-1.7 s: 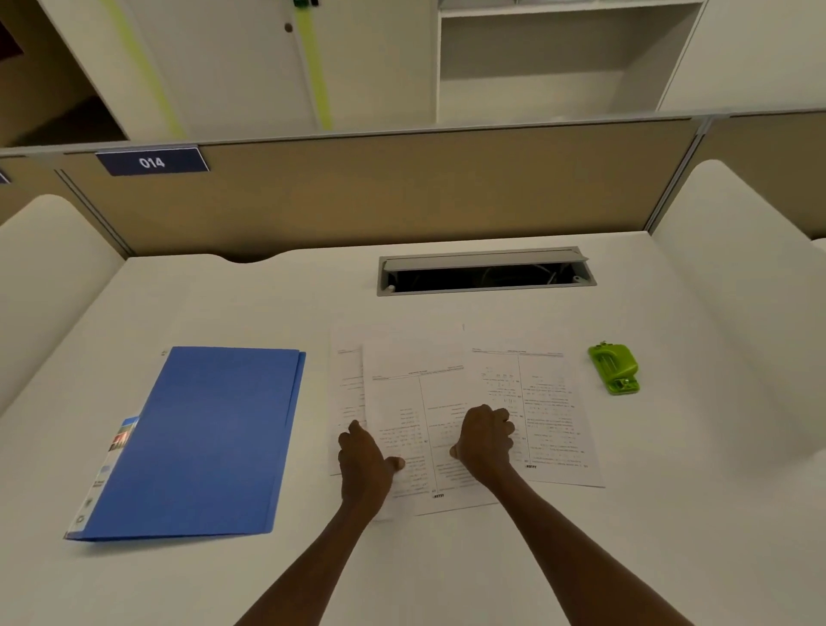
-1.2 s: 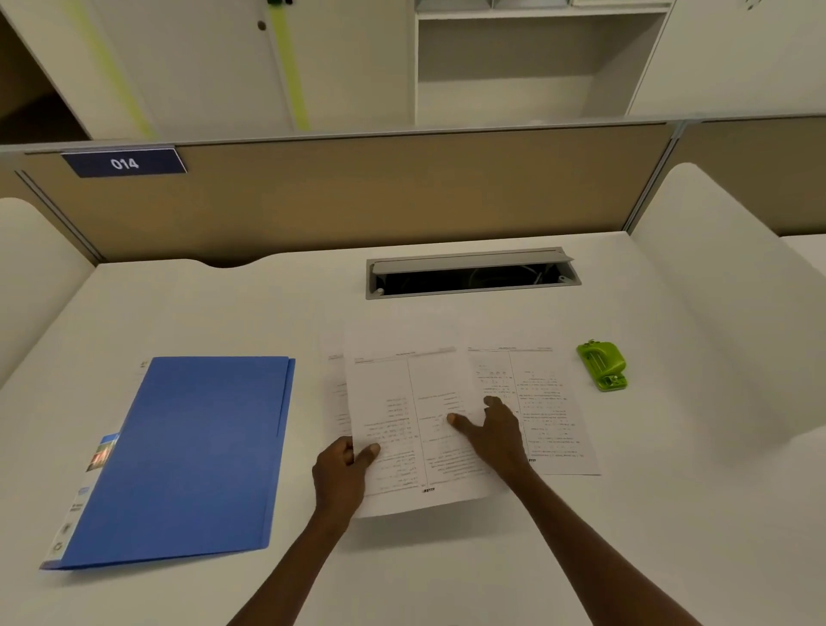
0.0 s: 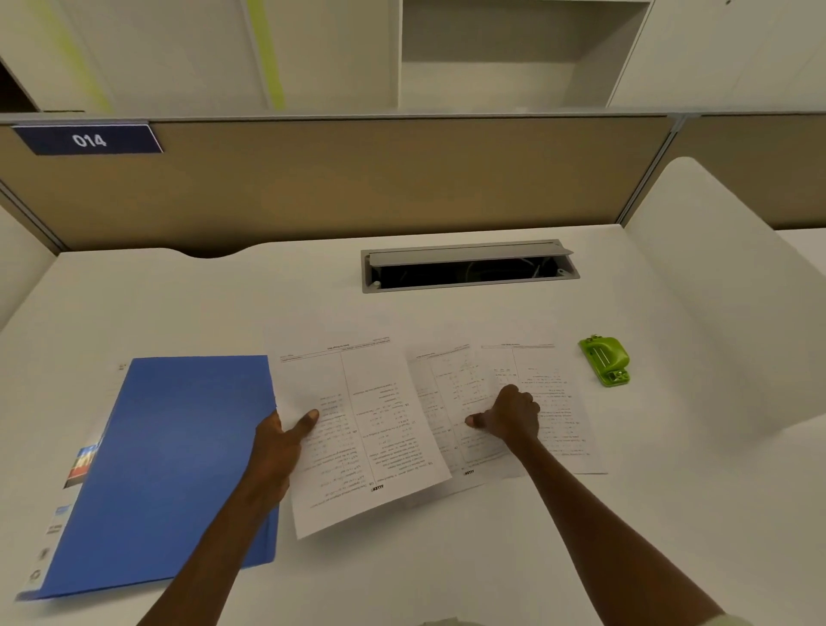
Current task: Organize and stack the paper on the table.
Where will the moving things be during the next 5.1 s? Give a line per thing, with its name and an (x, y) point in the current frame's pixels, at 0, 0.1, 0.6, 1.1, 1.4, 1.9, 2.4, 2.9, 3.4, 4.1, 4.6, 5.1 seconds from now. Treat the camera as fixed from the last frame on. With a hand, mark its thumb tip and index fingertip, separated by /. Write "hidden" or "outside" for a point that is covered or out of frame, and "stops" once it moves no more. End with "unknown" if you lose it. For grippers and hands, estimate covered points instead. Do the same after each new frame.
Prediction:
printed paper sheet: (357, 419) (355, 417) (335, 396) hidden hidden hidden hidden hidden hidden hidden hidden hidden
printed paper sheet: (452, 410) (450, 403) (466, 313) (401, 372) (399, 381) (396, 373) (376, 377) (369, 381) (360, 381) hidden hidden hidden
printed paper sheet: (549, 398) (549, 398) (549, 398) (549, 398) (549, 398) (549, 398) (549, 398) (513, 397) (525, 328) (395, 361) (341, 379) (293, 395)
left hand: (315, 410)/(313, 403) (311, 408)/(310, 402) (297, 389)/(296, 378) (356, 382)/(362, 374) (312, 344)/(359, 351) (357, 376)/(356, 359) (335, 377)/(334, 362) (328, 382)/(328, 367) (324, 378)/(321, 361) (331, 363)/(345, 358) (298, 374)/(299, 359) (254, 387)/(254, 375)
right hand: (467, 418)/(505, 402) (488, 401)/(503, 398) (535, 320)/(535, 323) (462, 365)/(468, 356) (456, 379)/(464, 363) (480, 372)/(488, 368) (536, 422)/(590, 419) (538, 421)/(584, 411) (579, 351)/(578, 353) (448, 373)/(465, 349) (416, 382)/(429, 360) (387, 421)/(436, 406)

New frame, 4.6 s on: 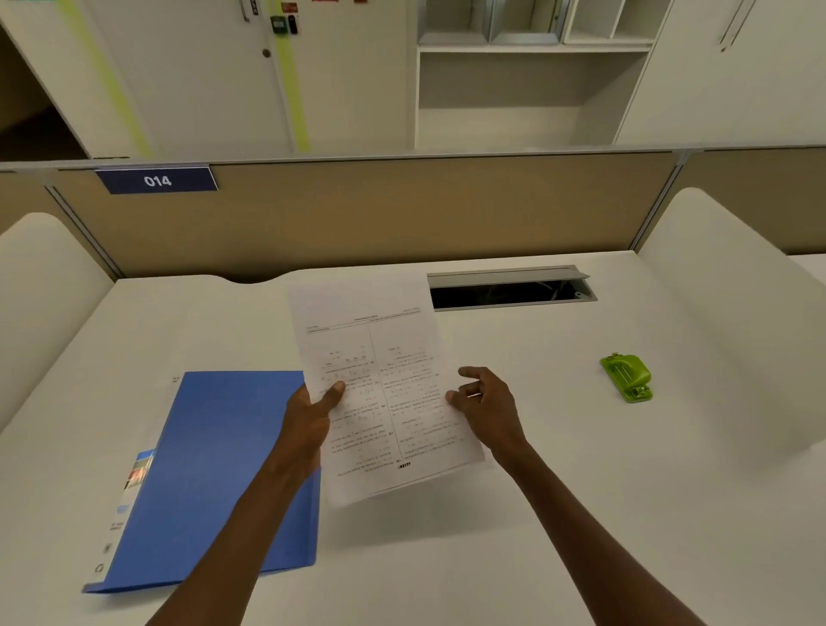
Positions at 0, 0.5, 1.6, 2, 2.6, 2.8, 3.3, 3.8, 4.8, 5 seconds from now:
printed paper sheet: (383, 385) (334, 398) (357, 403) (361, 391) hidden hidden hidden hidden hidden hidden
printed paper sheet: (447, 403) (447, 403) (498, 343) (461, 328) (477, 360) (481, 351) (481, 326) (483, 346) (490, 358) (507, 386)
left hand: (343, 381)/(343, 368) (301, 394)/(301, 383) (321, 395)/(322, 383) (357, 379)/(359, 370) (414, 370)/(424, 366) (412, 344)/(431, 348) (437, 349)/(433, 338) (437, 358)/(434, 346) (452, 378)/(444, 365) (456, 384)/(456, 372)
right hand: (449, 391)/(460, 372) (419, 432)/(465, 419) (554, 376)/(550, 369) (529, 356)/(531, 351) (515, 389)/(514, 366) (515, 381)/(521, 360) (513, 359)/(522, 336) (508, 359)/(519, 336) (513, 382)/(526, 362) (528, 400)/(545, 380)

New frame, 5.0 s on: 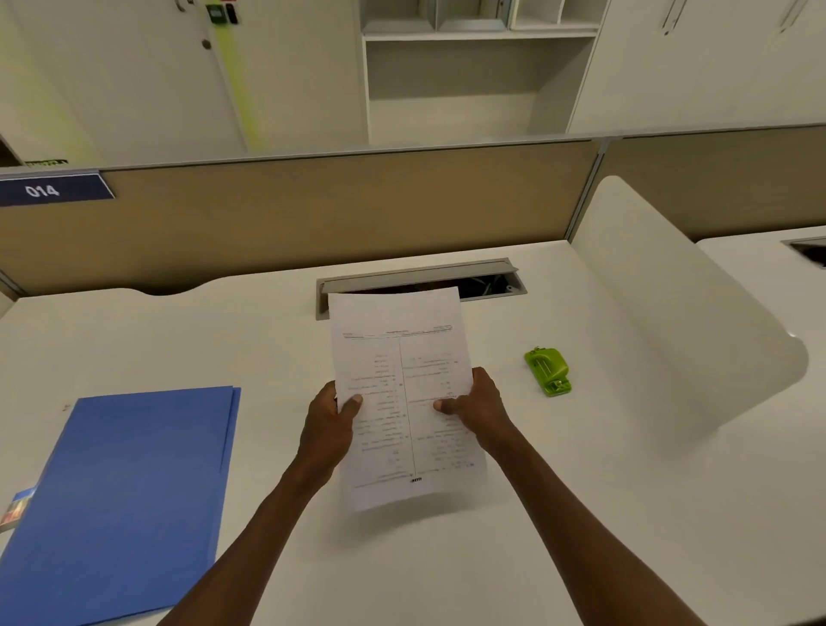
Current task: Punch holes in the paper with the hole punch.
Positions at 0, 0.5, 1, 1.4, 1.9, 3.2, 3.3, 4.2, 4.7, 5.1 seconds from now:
printed paper sheet: (405, 395) (469, 404) (493, 400) (501, 402) stops
left hand: (357, 395)/(360, 382) (425, 406)/(425, 395) (453, 400)/(452, 391) (462, 399)/(460, 391) (470, 399)/(467, 391) (469, 394)/(466, 386) (469, 394)/(466, 386) (468, 393)/(466, 384) (468, 394)/(468, 389) (467, 399)/(469, 396)
right hand: (435, 406)/(455, 383) (536, 371)/(540, 366) (568, 357)/(573, 371) (563, 361)/(557, 364) (557, 357)/(558, 359) (552, 359)/(568, 360) (552, 360)/(577, 360) (551, 359)/(567, 361) stops

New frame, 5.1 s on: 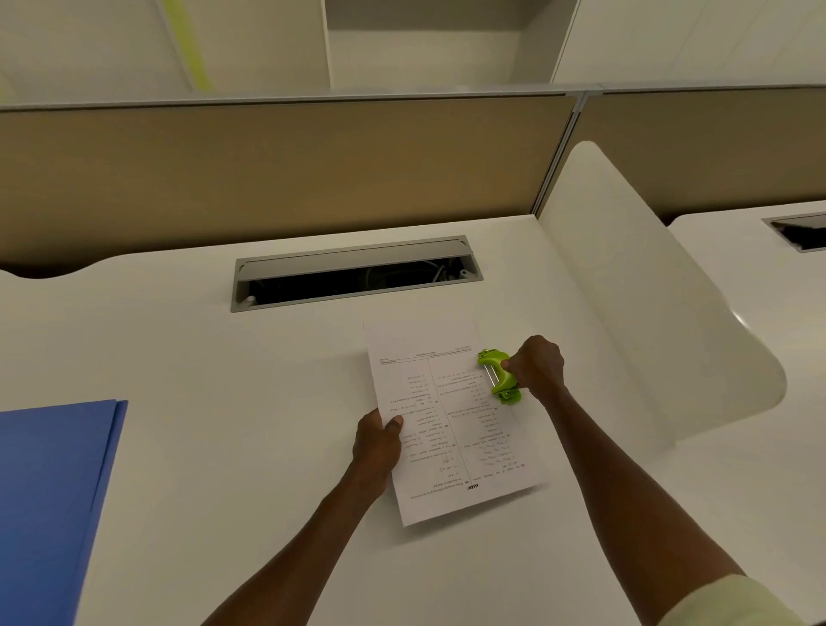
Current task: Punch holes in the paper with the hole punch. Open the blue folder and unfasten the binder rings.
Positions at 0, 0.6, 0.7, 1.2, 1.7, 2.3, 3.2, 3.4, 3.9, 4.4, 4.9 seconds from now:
printed paper sheet: (445, 413) (422, 423) (412, 424) (364, 432) (334, 444) (320, 448) stops
blue ring binder folder: (39, 516) (39, 516) (39, 516) (39, 516) (39, 516) (39, 516) (39, 516) (28, 527) (83, 509) (70, 506) outside
left hand: (398, 415)/(402, 409) (371, 427)/(374, 419) (359, 429)/(363, 418) (306, 437)/(311, 429) (263, 442)/(261, 434) (246, 450)/(253, 461) outside outside outside outside outside
right hand: (505, 366)/(519, 367) (508, 358)/(518, 359) (505, 354)/(500, 364) (419, 403)/(423, 413) (400, 411)/(395, 412) (389, 413)/(387, 415) (203, 504)/(191, 521) (114, 540)/(129, 520) (105, 563)/(110, 566) (64, 531)/(86, 545) outside

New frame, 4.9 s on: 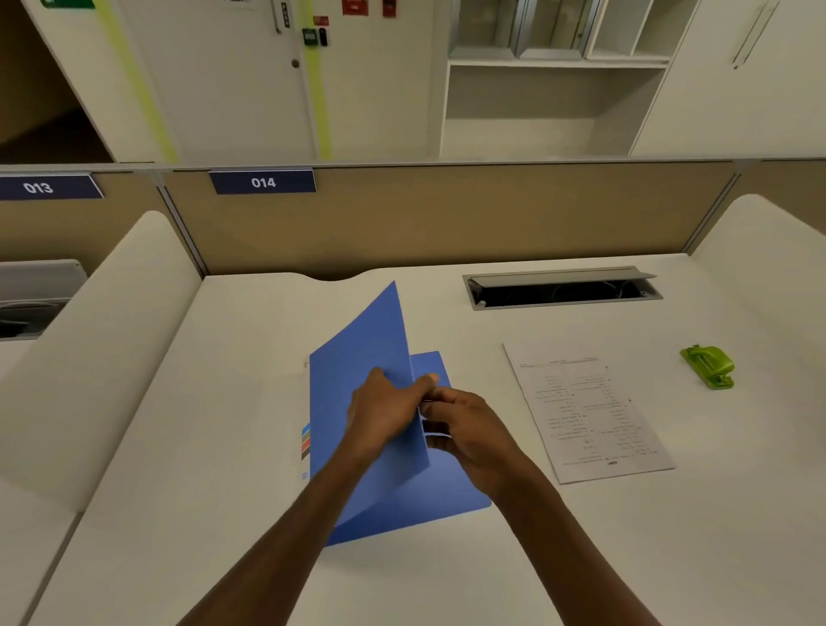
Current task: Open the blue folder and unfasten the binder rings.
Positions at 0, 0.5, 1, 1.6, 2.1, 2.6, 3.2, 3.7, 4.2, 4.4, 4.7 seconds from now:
blue ring binder folder: (381, 432) (313, 448) (306, 454) stops
left hand: (432, 372)/(388, 371) (250, 371)/(249, 356) (148, 448)/(117, 411) (250, 500)/(240, 484) (332, 487)/(310, 455) (330, 476)/(312, 452) (328, 474)/(312, 452) (328, 473)/(312, 451) (326, 473)/(311, 454) (320, 480)/(311, 456) (318, 478)/(315, 465)
right hand: (423, 402)/(406, 400) (413, 483)/(431, 452) (414, 478)/(429, 442) (414, 478)/(430, 445) (368, 475)/(360, 424) (363, 437)/(343, 403) (360, 438)/(339, 407) (363, 439)/(338, 401) (362, 435)/(337, 406) (361, 441)/(337, 406) (354, 450)/(331, 407)

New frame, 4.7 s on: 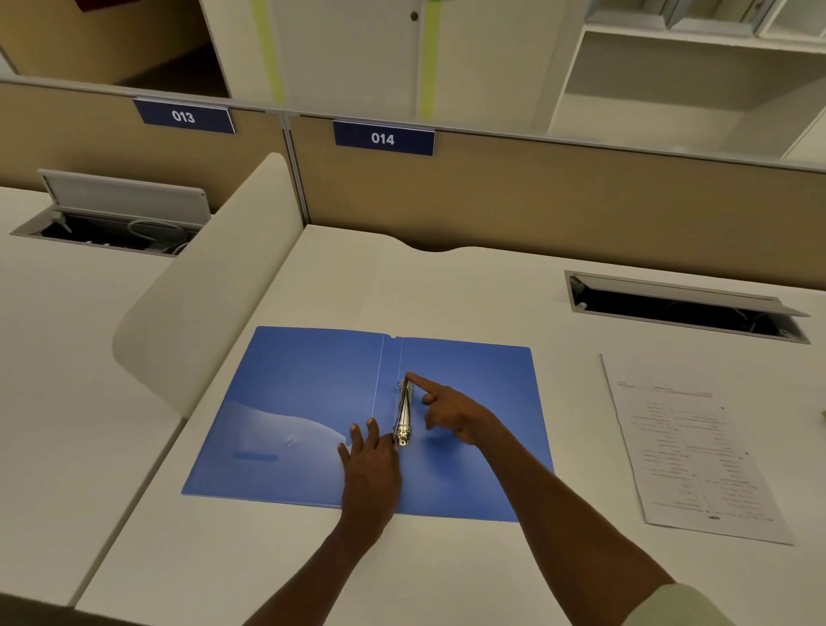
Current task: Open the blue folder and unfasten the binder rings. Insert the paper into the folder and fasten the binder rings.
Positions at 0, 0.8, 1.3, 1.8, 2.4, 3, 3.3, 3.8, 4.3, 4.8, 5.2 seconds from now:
printed paper sheet: (689, 447) (689, 447) (689, 447) (689, 447) (689, 447) (689, 447) (689, 447) (689, 447) (689, 443) (694, 434) (706, 446)
left hand: (393, 446)/(389, 432) (395, 421)/(391, 423) (395, 426)/(388, 430) (394, 424)/(382, 431) (387, 424)/(376, 412) (496, 413)/(498, 400) (576, 426)/(577, 416) (631, 438)/(606, 416) (629, 433)/(607, 415) (633, 433)/(614, 422) (632, 434)/(641, 447)
right hand: (431, 427)/(414, 379) (429, 444)/(404, 425) (435, 444)/(409, 427) (440, 441)/(414, 429) (440, 447)/(426, 417) (562, 439)/(556, 416) (666, 454)/(667, 438) (694, 456)/(757, 465) (691, 457)/(758, 460) (694, 453)/(741, 447) (735, 443)/(741, 451)

